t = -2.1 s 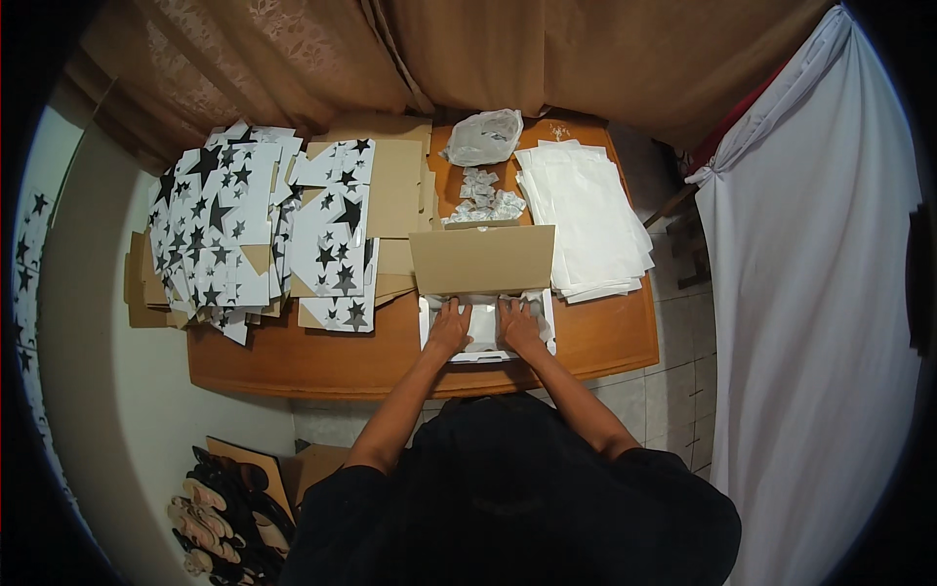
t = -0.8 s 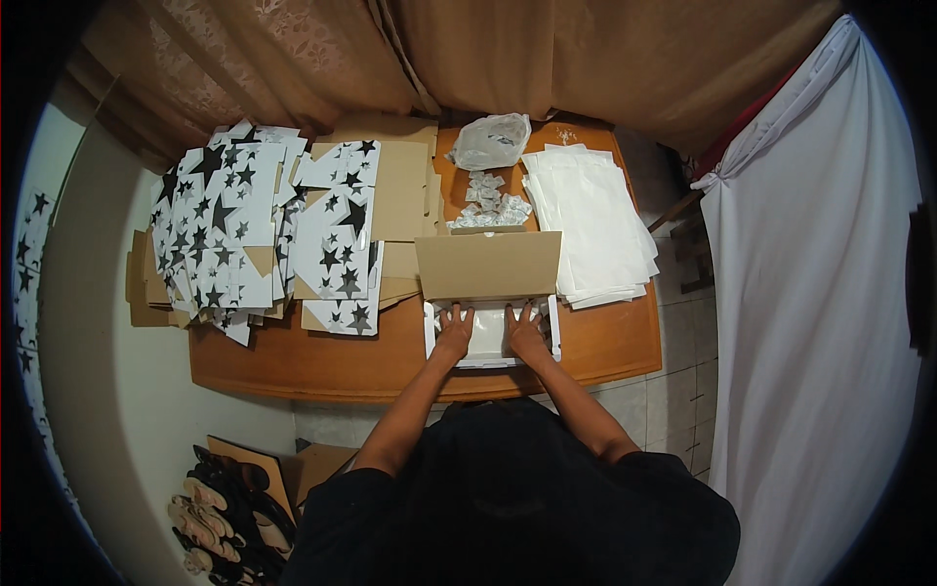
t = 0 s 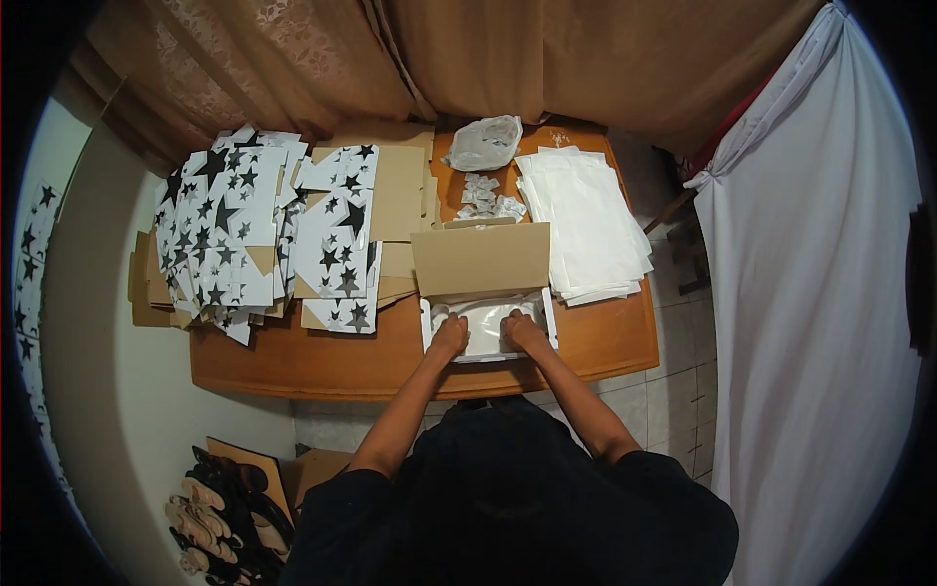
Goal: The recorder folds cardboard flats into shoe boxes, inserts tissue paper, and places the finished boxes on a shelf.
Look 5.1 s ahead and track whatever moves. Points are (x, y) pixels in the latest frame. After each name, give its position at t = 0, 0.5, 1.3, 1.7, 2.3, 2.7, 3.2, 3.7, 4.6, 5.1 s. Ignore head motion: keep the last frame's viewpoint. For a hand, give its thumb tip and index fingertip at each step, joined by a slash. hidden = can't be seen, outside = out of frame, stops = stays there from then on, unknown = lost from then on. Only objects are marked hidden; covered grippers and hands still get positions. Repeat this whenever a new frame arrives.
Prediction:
left hand: (468, 336)/(463, 326) (438, 314)/(435, 311) (414, 328)/(410, 318) (418, 234)/(417, 206) (461, 320)/(448, 285) (455, 356)/(459, 326) (467, 358)/(467, 328) (473, 346)/(478, 330) (470, 348)/(477, 337) (467, 352)/(477, 341)
right hand: (506, 334)/(507, 329) (546, 303)/(550, 289) (534, 302)/(541, 283) (502, 236)/(505, 199) (512, 289)/(509, 272) (512, 340)/(507, 315) (519, 346)/(520, 329) (504, 363)/(494, 346) stops

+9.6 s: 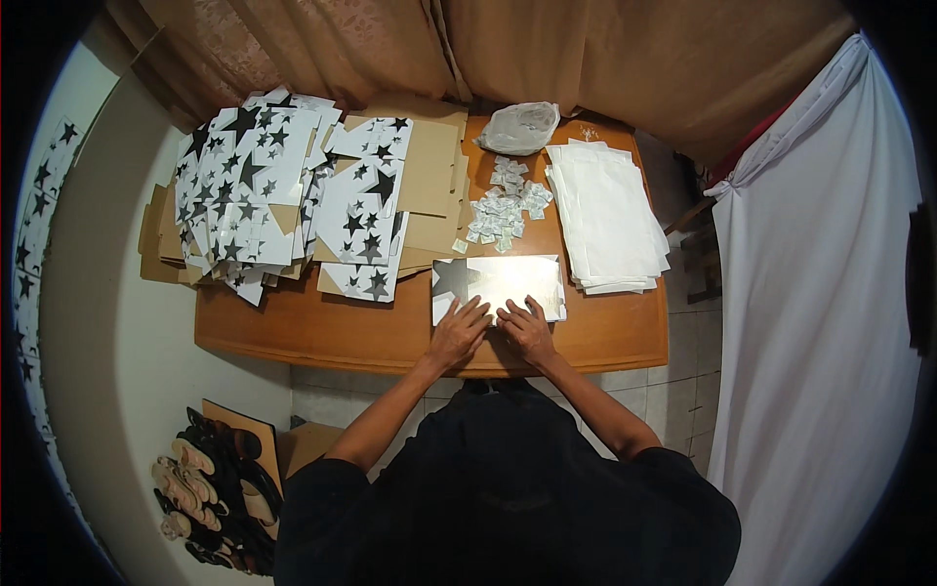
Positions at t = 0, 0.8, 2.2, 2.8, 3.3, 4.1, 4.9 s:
star-patterned shoe box: (498, 292) (498, 291) (496, 304) (471, 355) outside hidden hidden
left hand: (481, 333)/(488, 319) (492, 329)/(493, 321) (552, 354)/(501, 341) (489, 395)/(462, 387) (411, 574)/outside unknown
right hand: (509, 332)/(500, 320) (514, 330)/(510, 322) (548, 280)/(537, 268) (515, 335)/(495, 318) (400, 504)/(364, 522) unknown

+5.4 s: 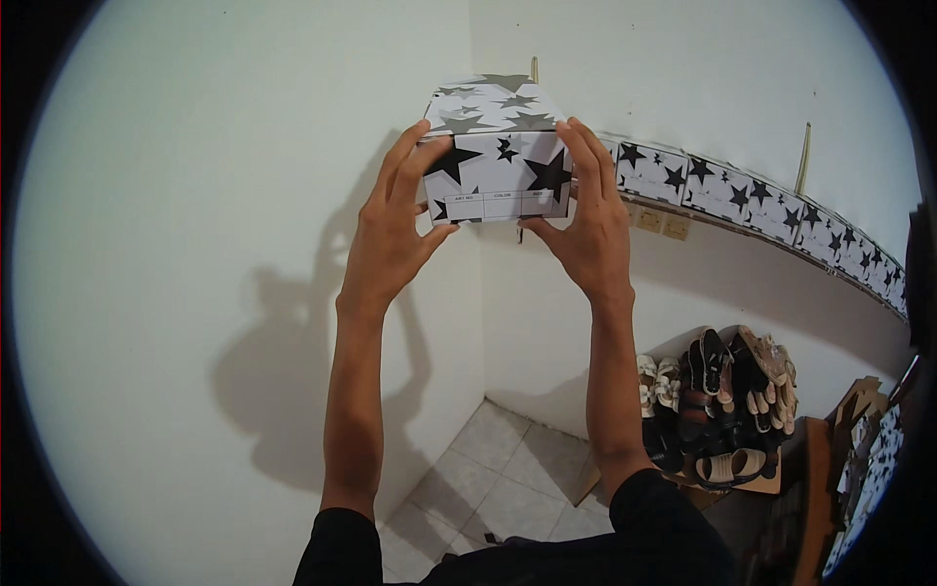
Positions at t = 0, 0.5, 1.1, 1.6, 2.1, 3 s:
star-patterned shoe box: (498, 154) (467, 109) (460, 100) (459, 101) (464, 104) (447, 103)
left hand: (457, 229)/(447, 141) (442, 153)/(440, 99) (445, 134)/(442, 91) (447, 131)/(445, 92) (456, 131)/(454, 96) (452, 160)/(442, 131)
right hand: (532, 218)/(562, 126) (495, 149)/(505, 91) (485, 132)/(491, 83) (485, 131)/(488, 85) (482, 130)/(495, 89) (482, 174)/(503, 141)

